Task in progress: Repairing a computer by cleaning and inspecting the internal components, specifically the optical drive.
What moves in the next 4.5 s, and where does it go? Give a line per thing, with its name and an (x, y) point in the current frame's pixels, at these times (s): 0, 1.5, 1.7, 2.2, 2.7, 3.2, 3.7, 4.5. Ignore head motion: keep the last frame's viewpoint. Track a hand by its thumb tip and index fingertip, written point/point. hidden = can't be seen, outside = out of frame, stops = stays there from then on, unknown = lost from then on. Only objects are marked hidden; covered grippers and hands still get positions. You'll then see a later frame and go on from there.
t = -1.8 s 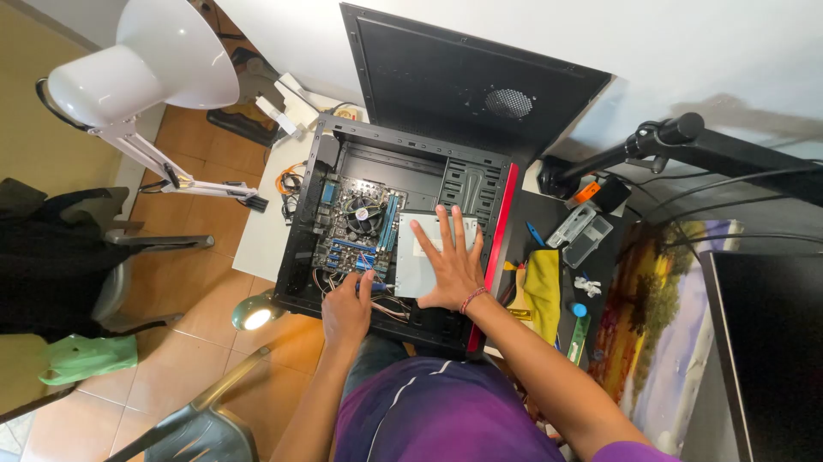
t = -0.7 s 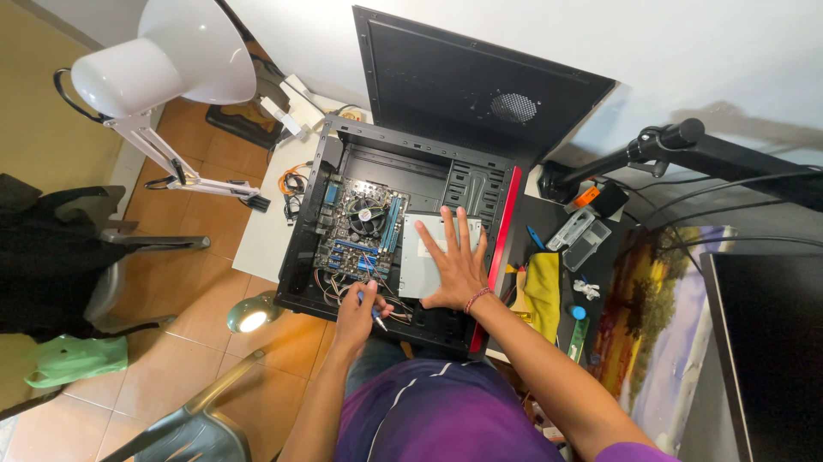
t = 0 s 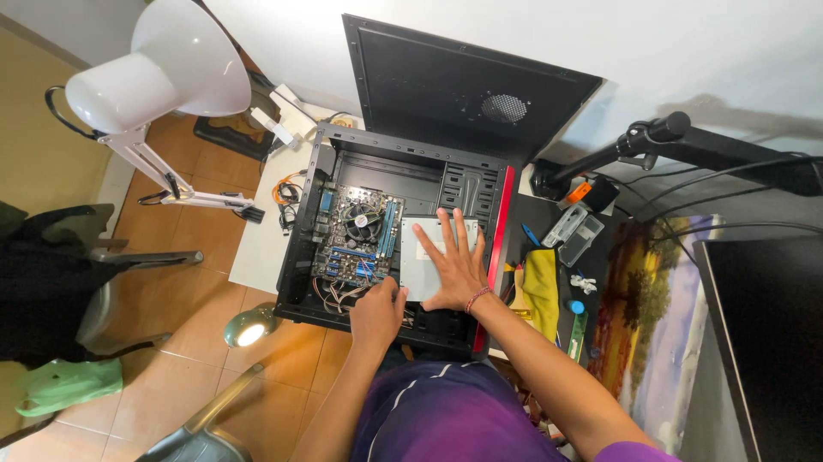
small blue screwdriver: (393, 295) (352, 285) (360, 293) (370, 297) (375, 295) (375, 285) (417, 281) (451, 277)
left hand: (405, 290)/(393, 296) (361, 285)/(358, 287) (372, 294)/(369, 298) (380, 302)/(379, 306) (390, 295)/(389, 303) (394, 285)/(393, 292) (438, 280)/(434, 295) (466, 272)/(472, 281)
right hand: (428, 311)/(415, 227) (406, 332)/(415, 245) (407, 333)/(411, 246) (411, 334)/(409, 248) (406, 332)/(410, 250) (402, 292)/(411, 266) (446, 290)/(445, 283) (605, 243)/(600, 246)

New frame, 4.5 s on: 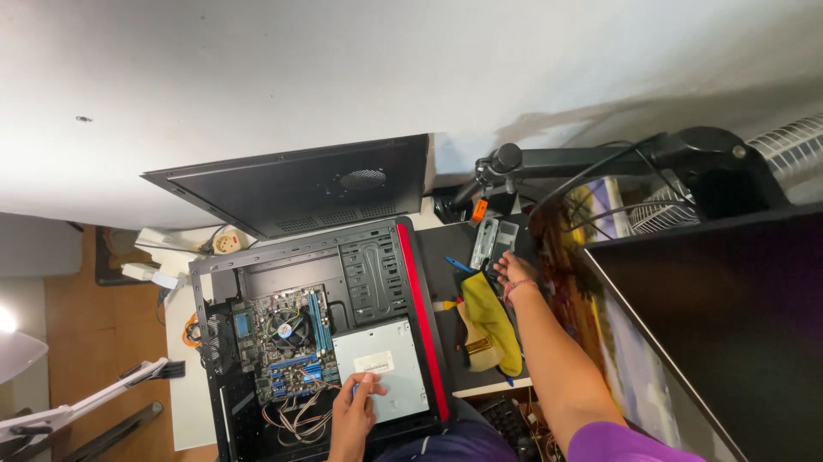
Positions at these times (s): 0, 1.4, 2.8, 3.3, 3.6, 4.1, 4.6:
silver metal optical drive cover: (381, 373) (369, 388) (343, 422) (341, 423) (335, 431) (344, 417) (350, 420)
optical drive body with circuit board: (383, 376) (372, 390) (345, 426) (343, 431) (339, 434) (350, 417) (356, 417)
small blue screwdriver: (355, 389) (302, 418) (285, 422) (305, 419) (367, 391) stops
left hand: (367, 376)/(379, 380) (317, 405)/(312, 396) (294, 415)/(311, 402) (304, 416)/(315, 404) (325, 406)/(316, 378) (336, 409)/(314, 374) (340, 412)/(315, 375)
right hand: (506, 251)/(504, 255) (374, 387)/(373, 367) (349, 411)/(356, 390) (316, 441)/(320, 416) (361, 409)/(364, 400) (357, 426)/(378, 406) (362, 433)/(376, 405)

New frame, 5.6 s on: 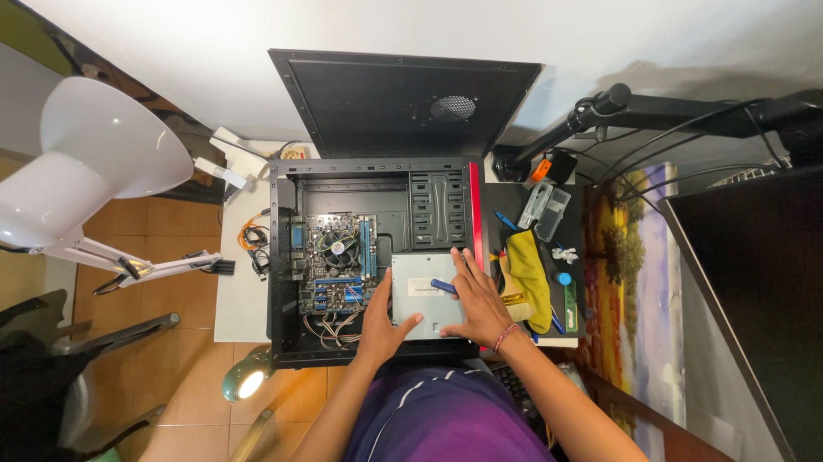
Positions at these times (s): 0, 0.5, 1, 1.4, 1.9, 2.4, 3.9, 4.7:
silver metal optical drive cover: (426, 296) (429, 301) (428, 302) (427, 300) (428, 301) (431, 298) (412, 258) (396, 269)
small blue screwdriver: (444, 286) (446, 316) (444, 329) (444, 333) (447, 346) (460, 341) (539, 189) hidden
left hand: (421, 317)/(387, 268) (421, 354)/(420, 297) (422, 351)/(420, 302) (422, 350)/(424, 307) (422, 349)/(424, 314) (423, 338)/(422, 306) (380, 270)/(384, 255) (370, 286)/(369, 273)
right hand: (444, 334)/(459, 297) (451, 349)/(460, 317) (452, 349)/(459, 323) (453, 349)/(463, 331) (458, 351)/(466, 343) (462, 336)/(472, 332) (545, 199)/(533, 214) (486, 277)/(498, 268)

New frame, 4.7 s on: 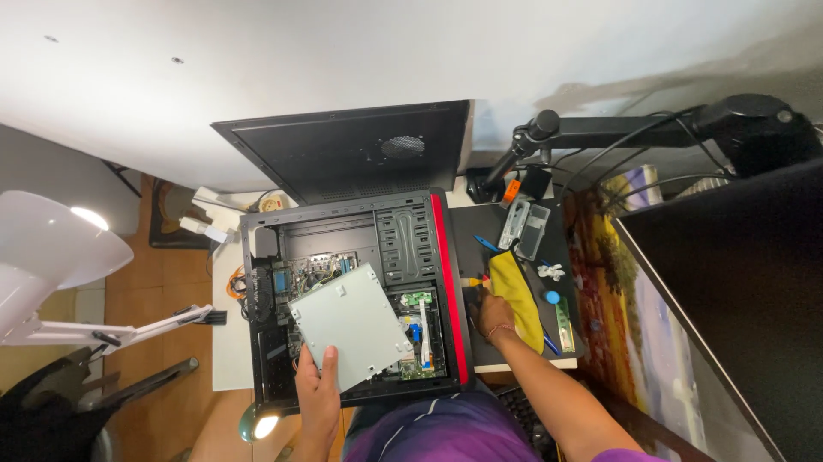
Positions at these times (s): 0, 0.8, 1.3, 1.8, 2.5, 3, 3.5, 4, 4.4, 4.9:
silver metal optical drive cover: (351, 327) (365, 334) (379, 330) (373, 331) (329, 348) (310, 360) (312, 364) (310, 356) (307, 359) (301, 358)
small yellow-handled brush: (477, 282) (480, 269) (490, 260) (449, 282) (348, 312) (310, 324) (333, 331) (343, 336) (355, 339) (341, 350)
left hand: (329, 347)/(330, 332) (349, 357)/(347, 344) (358, 350)/(354, 329) (349, 344)/(340, 318) (302, 356)/(297, 322) (285, 366)/(282, 327) (288, 370)/(290, 334) (288, 371)/(285, 326) (284, 376)/(283, 330) (279, 376)/(281, 332)
right hand: (468, 310)/(479, 298) (470, 283)/(471, 278) (489, 258)/(496, 253) (457, 288)/(459, 278) (356, 323)/(356, 311) (318, 339)/(317, 317) (341, 339)/(346, 329) (344, 338)/(352, 329) (364, 344)/(361, 332) (354, 362)/(355, 346)

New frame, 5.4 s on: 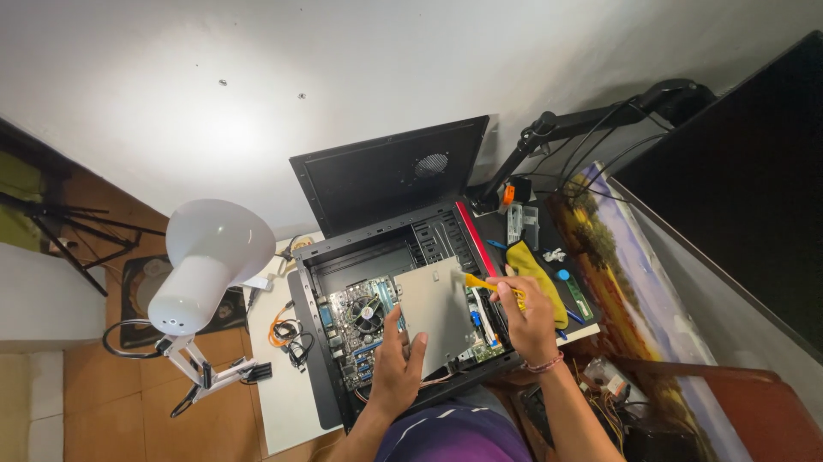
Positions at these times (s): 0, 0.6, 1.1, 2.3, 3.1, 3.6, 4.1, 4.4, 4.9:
silver metal optical drive cover: (435, 314) (432, 319) (428, 319) (427, 314) (396, 310) (414, 293) (441, 274) (458, 268) (473, 266)
small yellow-handled brush: (482, 284) (497, 280) (502, 276) (495, 284) (547, 300) (492, 288) (506, 247) (479, 276) (497, 264)
left hand: (422, 333)/(404, 304) (421, 338)/(404, 308) (413, 338)/(397, 309) (415, 333)/(397, 304) (386, 333)/(367, 307) (419, 321)/(391, 289) (451, 302)/(417, 276) (473, 297)/(440, 271) (487, 292)/(462, 271)
right hand: (504, 287)/(493, 281) (516, 286)/(508, 281) (523, 282)/(516, 274) (516, 283)/(508, 274) (554, 292)/(545, 289) (528, 278)/(505, 277) (522, 248)/(507, 244) (500, 267)/(482, 267) (519, 252)/(503, 253)

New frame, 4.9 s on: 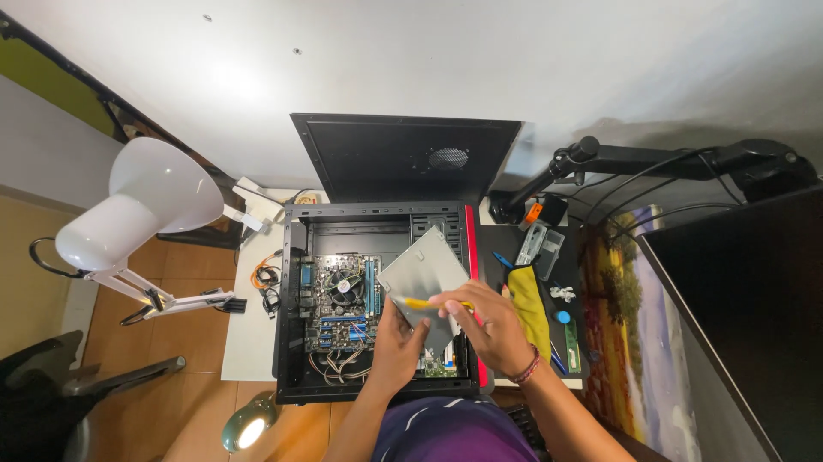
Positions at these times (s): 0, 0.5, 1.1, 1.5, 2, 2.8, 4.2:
silver metal optical drive cover: (426, 287) (423, 282) (389, 287) (368, 288) (354, 288) (365, 300) (380, 287)
small yellow-handled brush: (426, 304) (422, 303) (371, 317) (333, 291) (305, 282) (344, 293) (416, 277)
left hand: (428, 320)/(413, 288) (421, 318)/(415, 287) (381, 322)/(378, 288) (364, 318)/(360, 287) (351, 314)/(345, 274) (355, 321)/(358, 286) (358, 314)/(374, 284)
right hand: (452, 300)/(438, 294) (446, 303)/(437, 298) (396, 312)/(390, 307) (356, 295)/(349, 290) (317, 292)/(311, 287) (366, 294)/(360, 287) (437, 289)/(422, 281)

